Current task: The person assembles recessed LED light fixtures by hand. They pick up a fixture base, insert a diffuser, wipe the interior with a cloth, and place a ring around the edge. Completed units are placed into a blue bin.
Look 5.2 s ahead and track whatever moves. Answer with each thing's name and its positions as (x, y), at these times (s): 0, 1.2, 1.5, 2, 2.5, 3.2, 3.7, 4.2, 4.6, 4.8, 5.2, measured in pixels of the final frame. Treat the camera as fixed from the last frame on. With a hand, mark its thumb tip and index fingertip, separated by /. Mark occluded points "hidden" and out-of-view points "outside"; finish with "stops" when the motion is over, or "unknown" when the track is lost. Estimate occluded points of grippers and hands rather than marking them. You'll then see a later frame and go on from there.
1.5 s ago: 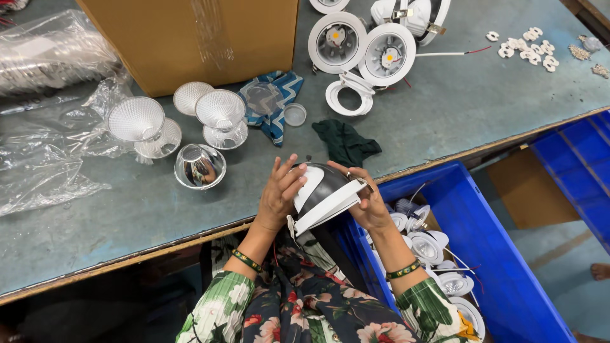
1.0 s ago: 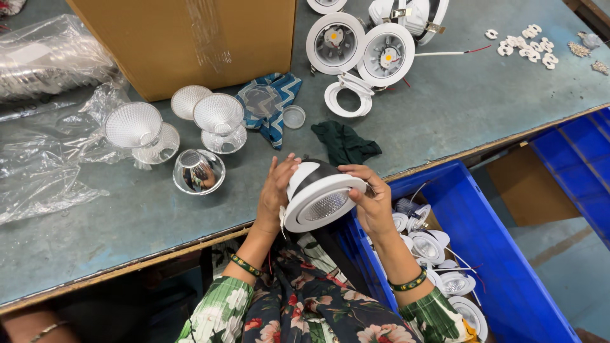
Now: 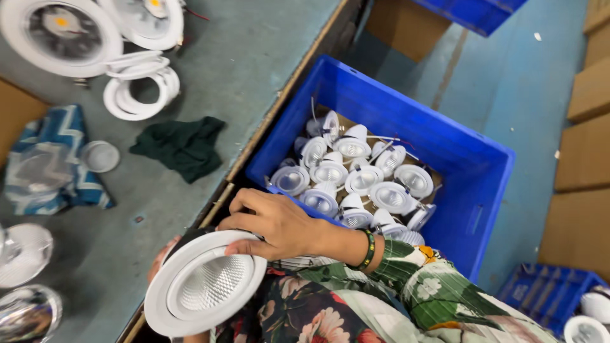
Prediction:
white LED downlight with faceted reflector: (206, 281) (336, 190) (409, 180) (439, 184) (441, 180) (433, 162) stops
left hand: (191, 265)/(163, 257) (274, 240)/(259, 209) (253, 248)/(245, 225) (229, 253)/(221, 235) (217, 265)/(208, 246) (246, 299)/(239, 311) (249, 285)/(251, 277) outside outside outside (256, 225)/(245, 206)
right hand: (229, 257)/(223, 229) (322, 230)/(322, 211) (411, 197)/(413, 182) (448, 186)/(446, 177) (452, 173)/(452, 170) (389, 169)/(391, 166) (319, 186)/(315, 180) (305, 191)/(300, 186) (301, 190)/(297, 185) (302, 192)/(298, 189) (301, 166)/(298, 162)

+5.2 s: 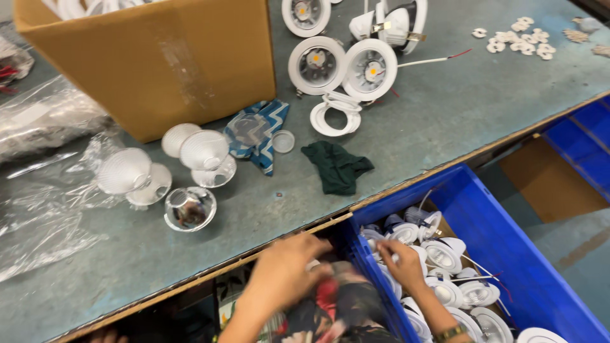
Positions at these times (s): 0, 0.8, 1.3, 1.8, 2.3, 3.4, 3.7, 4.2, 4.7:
white LED downlight with exposed yellow chip: (368, 70) (369, 71) (444, 50) (354, 171) (289, 194) (293, 205) (298, 207) (292, 205) (290, 203)
dark green cloth: (335, 167) (335, 167) (335, 167) (335, 167) (335, 167) (335, 167) (335, 167) (326, 127) (309, 141)
left hand: (324, 274)/(324, 251) (303, 222)/(295, 219) (306, 211)/(297, 212) (311, 222)/(272, 180) (305, 226)/(285, 192) (294, 226)/(265, 199) (312, 230)/(273, 195) (313, 229)/(278, 193) (314, 226)/(278, 189)
right hand: (379, 247)/(378, 243) (377, 68)/(392, 52) (452, 57)/(456, 52) (369, 180)/(362, 167) (316, 199)/(317, 183) (315, 143)/(311, 138) (296, 134)/(286, 131) (295, 129)/(286, 130) (296, 123)/(289, 122)

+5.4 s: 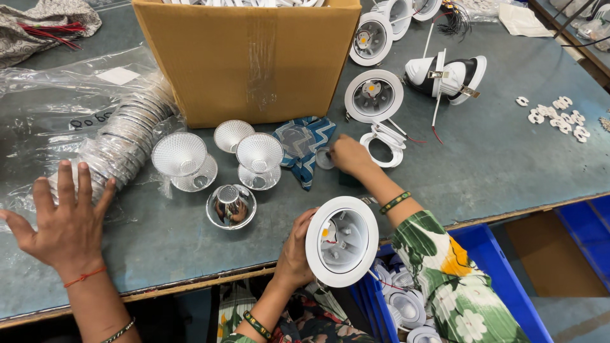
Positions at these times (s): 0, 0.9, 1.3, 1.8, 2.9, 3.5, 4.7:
white LED downlight with exposed yellow chip: (341, 241) (332, 234) (333, 234) (332, 231) (308, 227) stops
dark green cloth: (349, 175) (389, 246) (384, 241) (389, 231) (380, 204) (403, 198) (421, 210)
left hand: (337, 260)/(315, 217) (329, 253)/(306, 212) (332, 254)/(308, 214) (329, 249)/(305, 211) (303, 244)/(288, 216) (310, 250)/(294, 218) (309, 249)/(295, 218)
right hand: (334, 153)/(337, 152) (330, 239)/(322, 227) (332, 249)/(320, 235) (335, 244)/(322, 229) (411, 206)/(413, 197) (431, 188)/(422, 183) (437, 197)/(429, 188)

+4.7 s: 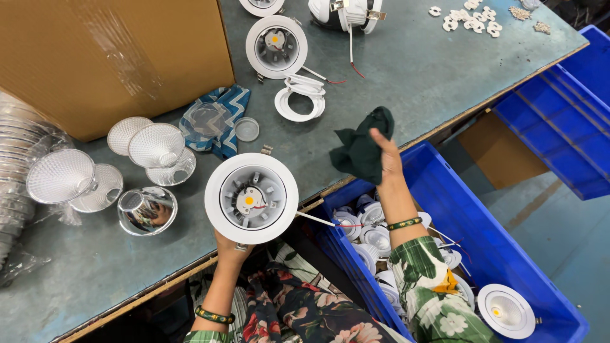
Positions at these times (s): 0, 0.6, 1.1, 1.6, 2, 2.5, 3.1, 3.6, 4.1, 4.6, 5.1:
white LED downlight with exposed yellow chip: (252, 198) (253, 196) (255, 198) (246, 201) (248, 200) (250, 198) (253, 197) (261, 194) (270, 191) (277, 190) (281, 194)
dark green cloth: (363, 148) (354, 134) (332, 143) (325, 160) (326, 158) (369, 124) (351, 124) (336, 155) (337, 163) (333, 172) (334, 173)
left hand: (261, 219)/(238, 195) (265, 220)/(239, 196) (266, 223)/(239, 196) (260, 226)/(231, 199) (261, 223)/(238, 199) (262, 221)/(242, 199) (266, 222)/(244, 200) (272, 220)/(244, 195) (280, 218)/(238, 191) (284, 211)/(241, 182) (287, 212)/(245, 183)
right hand: (371, 130)/(363, 124) (385, 112)/(364, 109) (353, 179)/(332, 165) (367, 165)/(369, 149) (369, 113)/(362, 119) (386, 66)/(399, 87) (382, 76)/(369, 85) (353, 124)/(354, 118) (365, 121)/(371, 131) (287, 203)/(267, 195) (293, 204)/(273, 198)

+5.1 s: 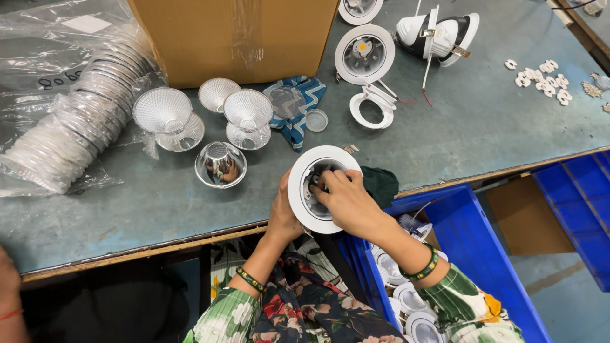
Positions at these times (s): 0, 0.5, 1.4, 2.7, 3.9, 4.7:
white LED downlight with exposed yellow chip: (324, 189) (326, 189) (341, 171) (340, 167) (338, 160) (339, 162)
left hand: (323, 208)/(296, 169) (323, 208)/(298, 170) (334, 206)/(309, 164) (332, 204)/(312, 161) (334, 194)/(317, 161) (334, 200)/(313, 159)
right hand: (331, 202)/(314, 191) (332, 196)/(315, 188) (348, 181)/(331, 169) (351, 168)/(337, 156) (347, 167)/(342, 158) (337, 172)/(335, 166)

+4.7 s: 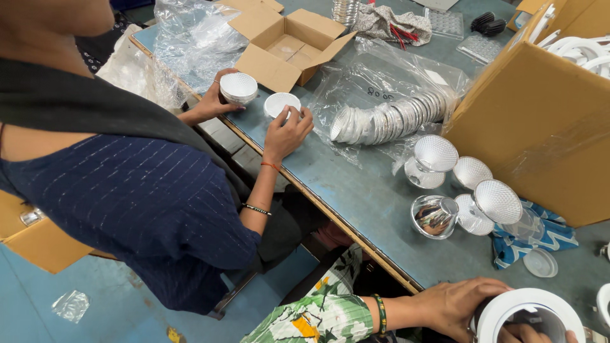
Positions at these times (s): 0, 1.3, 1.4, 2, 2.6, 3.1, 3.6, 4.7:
white LED downlight with exposed yellow chip: (529, 324) (525, 315) (525, 317) (495, 306) (490, 299) (482, 313) (470, 301) (475, 306)
faceted silver reflector cone: (497, 202) (497, 202) (497, 202) (497, 202) (479, 194) (569, 315) (521, 320) (515, 315)
left hand: outside/(503, 293) (485, 339)/(490, 275) (484, 339)/(492, 274) (473, 338)/(476, 270) (472, 331)/(476, 266) (462, 333)/(469, 275) (449, 324)/(457, 272) (454, 332)/(459, 272)
right hand: (495, 327)/(498, 320) (566, 332)/(572, 312) (568, 324)/(578, 308) (604, 339)/outside (464, 214)/(475, 171) (522, 340)/(551, 273) (473, 339)/(508, 288) outside/(491, 294)

